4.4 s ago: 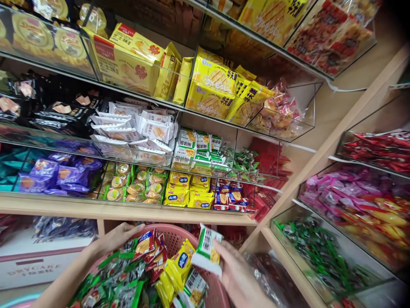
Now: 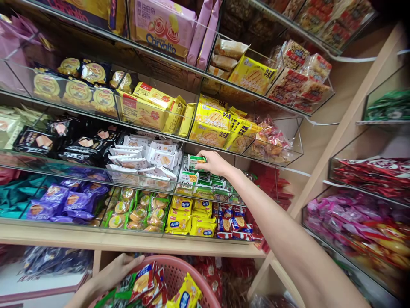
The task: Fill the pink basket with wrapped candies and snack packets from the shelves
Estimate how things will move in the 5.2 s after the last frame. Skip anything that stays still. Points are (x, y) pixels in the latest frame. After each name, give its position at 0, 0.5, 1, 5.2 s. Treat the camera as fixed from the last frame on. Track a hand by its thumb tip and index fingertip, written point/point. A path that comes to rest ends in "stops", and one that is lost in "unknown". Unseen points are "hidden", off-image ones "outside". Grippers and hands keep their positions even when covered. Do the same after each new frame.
pink plastic basket: hidden (161, 285) (158, 293) outside

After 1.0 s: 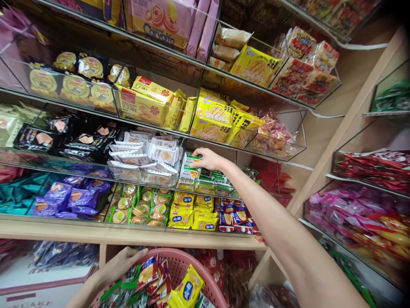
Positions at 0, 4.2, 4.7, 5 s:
pink plastic basket: (161, 284) outside outside outside
green and white cracker packet: (192, 161) hidden outside outside

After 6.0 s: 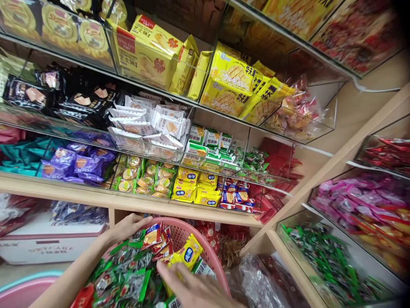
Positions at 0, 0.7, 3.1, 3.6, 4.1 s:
pink plastic basket: (157, 269) (161, 256) (153, 285) (157, 272) (160, 253)
green and white cracker packet: (195, 154) (196, 151) hidden (176, 305) (176, 305)

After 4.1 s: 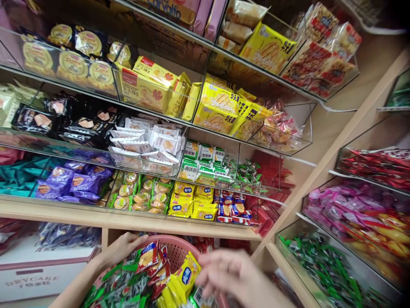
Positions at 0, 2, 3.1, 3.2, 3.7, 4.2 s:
pink plastic basket: (157, 276) (151, 304) (151, 301) (152, 299) (158, 280) (160, 268)
green and white cracker packet: hidden (212, 210) (204, 291) stops
right hand: (208, 276)/(197, 266) (211, 217)/(214, 208) (207, 292)/(209, 288) (207, 295)/(208, 291) (223, 197)/(220, 190) (211, 157)/(206, 141)

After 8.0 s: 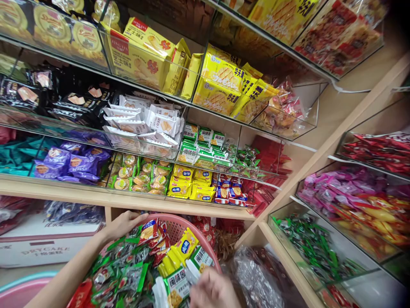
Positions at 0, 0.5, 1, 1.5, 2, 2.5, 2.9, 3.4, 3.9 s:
pink plastic basket: (152, 265) (153, 263) (150, 273) (149, 277) (147, 279) (144, 283) (146, 282) stops
yellow snack packet with blue logo: (183, 172) (183, 172) (179, 173) (179, 175) (221, 242) outside outside outside outside

